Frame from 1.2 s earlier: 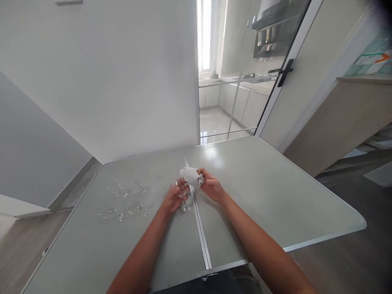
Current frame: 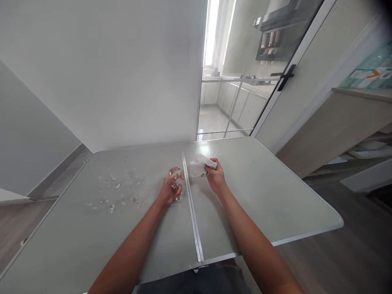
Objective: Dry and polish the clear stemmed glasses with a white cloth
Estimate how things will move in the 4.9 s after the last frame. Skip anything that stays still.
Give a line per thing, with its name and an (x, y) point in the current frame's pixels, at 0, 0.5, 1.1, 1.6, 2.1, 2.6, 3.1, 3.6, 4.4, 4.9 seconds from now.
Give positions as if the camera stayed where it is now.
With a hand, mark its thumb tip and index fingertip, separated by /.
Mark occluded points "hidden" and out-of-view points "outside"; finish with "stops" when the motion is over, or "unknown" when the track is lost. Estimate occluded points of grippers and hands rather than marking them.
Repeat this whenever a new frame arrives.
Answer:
white cloth: (202, 165) (201, 168) (192, 178) (193, 181) (192, 182) (188, 183) (189, 180) (190, 181) (198, 173) (196, 170)
clear stemmed glass: (176, 180) (185, 178) (190, 179) (192, 183) (191, 182) (189, 183) (188, 181) (190, 182) (193, 179) (189, 176)
left hand: (173, 175)/(179, 169) (187, 184)/(182, 172) (190, 187)/(187, 175) (194, 191)/(192, 179) (190, 188)/(186, 178) (191, 192)/(188, 178) (190, 191)/(187, 177) (188, 189)/(189, 185) (191, 189)/(190, 179) (184, 181)/(188, 177)
right hand: (207, 164)/(211, 164) (204, 168)/(208, 170) (190, 184)/(191, 164) (199, 176)/(192, 166) (197, 169)/(192, 165) (193, 183)/(185, 174) (195, 173)/(188, 168) (194, 177)/(188, 173) (202, 170)/(200, 160) (206, 164)/(199, 164)

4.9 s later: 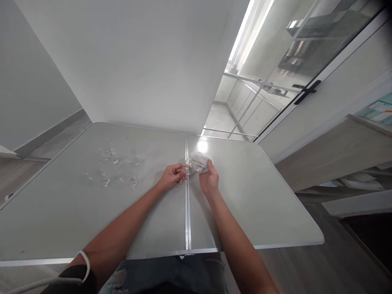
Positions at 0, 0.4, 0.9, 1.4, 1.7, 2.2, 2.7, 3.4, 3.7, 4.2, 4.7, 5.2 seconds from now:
white cloth: (200, 163) (193, 165) (196, 164) (199, 166) (199, 168) (200, 168) (197, 174) (192, 169) (191, 170) (189, 170) (187, 176) (188, 178)
clear stemmed glass: (190, 167) (187, 166) (191, 167) (193, 170) (191, 174) (191, 174) (192, 176) (186, 165) (187, 165) (187, 167) (182, 170) (183, 171)
left hand: (187, 171)/(189, 169) (183, 168)/(185, 170) (191, 177)/(186, 178) (191, 176)/(184, 180) (191, 177)/(186, 185) (191, 176)/(186, 185) (190, 178)/(186, 186) (187, 171)/(188, 170) (185, 171)/(186, 174) (185, 172)/(179, 172) (180, 165)/(184, 159) (180, 166)/(184, 160)
right hand: (212, 160)/(204, 158) (200, 165)/(192, 165) (190, 171)/(196, 157) (191, 169)/(199, 161) (196, 169)/(196, 161) (194, 172)/(197, 161) (191, 176)/(191, 173) (192, 168)/(184, 164) (188, 169)/(185, 160) (185, 170)/(185, 166) (183, 176)/(185, 178) (184, 179)/(188, 181)

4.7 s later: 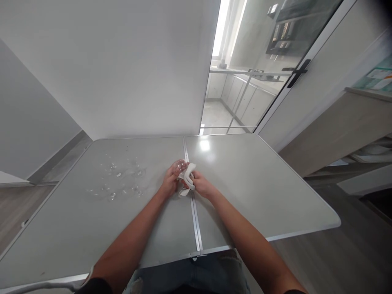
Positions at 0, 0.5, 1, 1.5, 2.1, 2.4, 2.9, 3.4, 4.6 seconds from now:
white cloth: (188, 178) (190, 180) (187, 179) (186, 180) (189, 179) (186, 181) (186, 182) (186, 183) (194, 171)
left hand: (179, 169)/(183, 162) (179, 169)/(184, 163) (179, 168)/(182, 162) (177, 168)/(182, 162) (179, 167)/(183, 162) (179, 167)/(182, 161) (179, 168)/(182, 162) (178, 168)/(181, 161) (185, 174)/(174, 163)
right hand: (184, 179)/(186, 180) (185, 182)/(190, 183) (185, 180)/(186, 180) (185, 180)/(186, 180) (185, 180)/(187, 182) (185, 178)/(186, 178) (185, 179)/(186, 180) (185, 179)/(186, 181) (194, 170)/(194, 168)

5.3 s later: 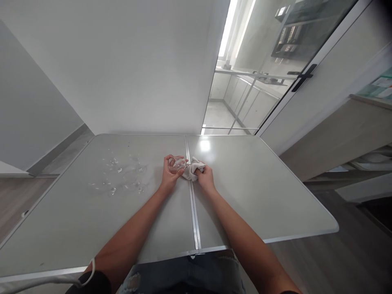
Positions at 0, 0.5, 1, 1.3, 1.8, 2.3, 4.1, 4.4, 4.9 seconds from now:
white cloth: (194, 169) (197, 169) (200, 169) (202, 169) (193, 169) (204, 164) (181, 176) (194, 174) (207, 160)
clear stemmed glass: (179, 165) (180, 166) (179, 165) (177, 162) (180, 165) (203, 155) (215, 150) stops
clear stemmed glass: (137, 187) (137, 187) (137, 187) (137, 187) (137, 187) (137, 187) (166, 171) (180, 178) (180, 166)
left hand: (184, 170)/(175, 159) (184, 170)/(175, 159) (183, 170)/(174, 159) (183, 168)/(172, 159) (187, 172)/(176, 159) (190, 178)/(183, 159) (174, 162)/(183, 166) (178, 165)/(191, 167) (180, 165)/(181, 157)

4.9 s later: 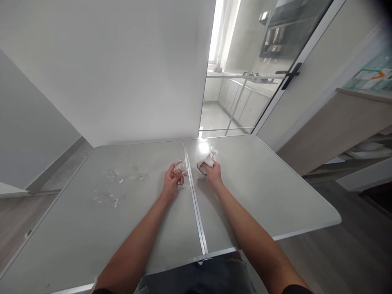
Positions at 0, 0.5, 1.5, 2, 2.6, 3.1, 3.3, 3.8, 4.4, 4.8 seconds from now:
white cloth: (206, 163) (192, 160) (196, 168) (198, 172) (197, 169) (199, 172) (197, 174) (197, 167) stops
clear stemmed glass: (180, 171) (184, 168) (188, 171) (192, 175) (191, 173) (193, 177) (191, 180) (193, 174) stops
left hand: (180, 170)/(181, 163) (182, 171)/(177, 173) (191, 176)/(182, 178) (193, 181)/(185, 182) (193, 182)/(184, 185) (191, 179)/(187, 184) (189, 179)/(191, 185) (194, 180)/(185, 184) stops
right hand: (202, 161)/(203, 162) (199, 164)/(191, 161) (195, 172)/(192, 164) (195, 174)/(190, 167) (199, 164)/(192, 158) (198, 177)/(192, 161) (198, 177)/(191, 162) (201, 162)/(193, 159) stops

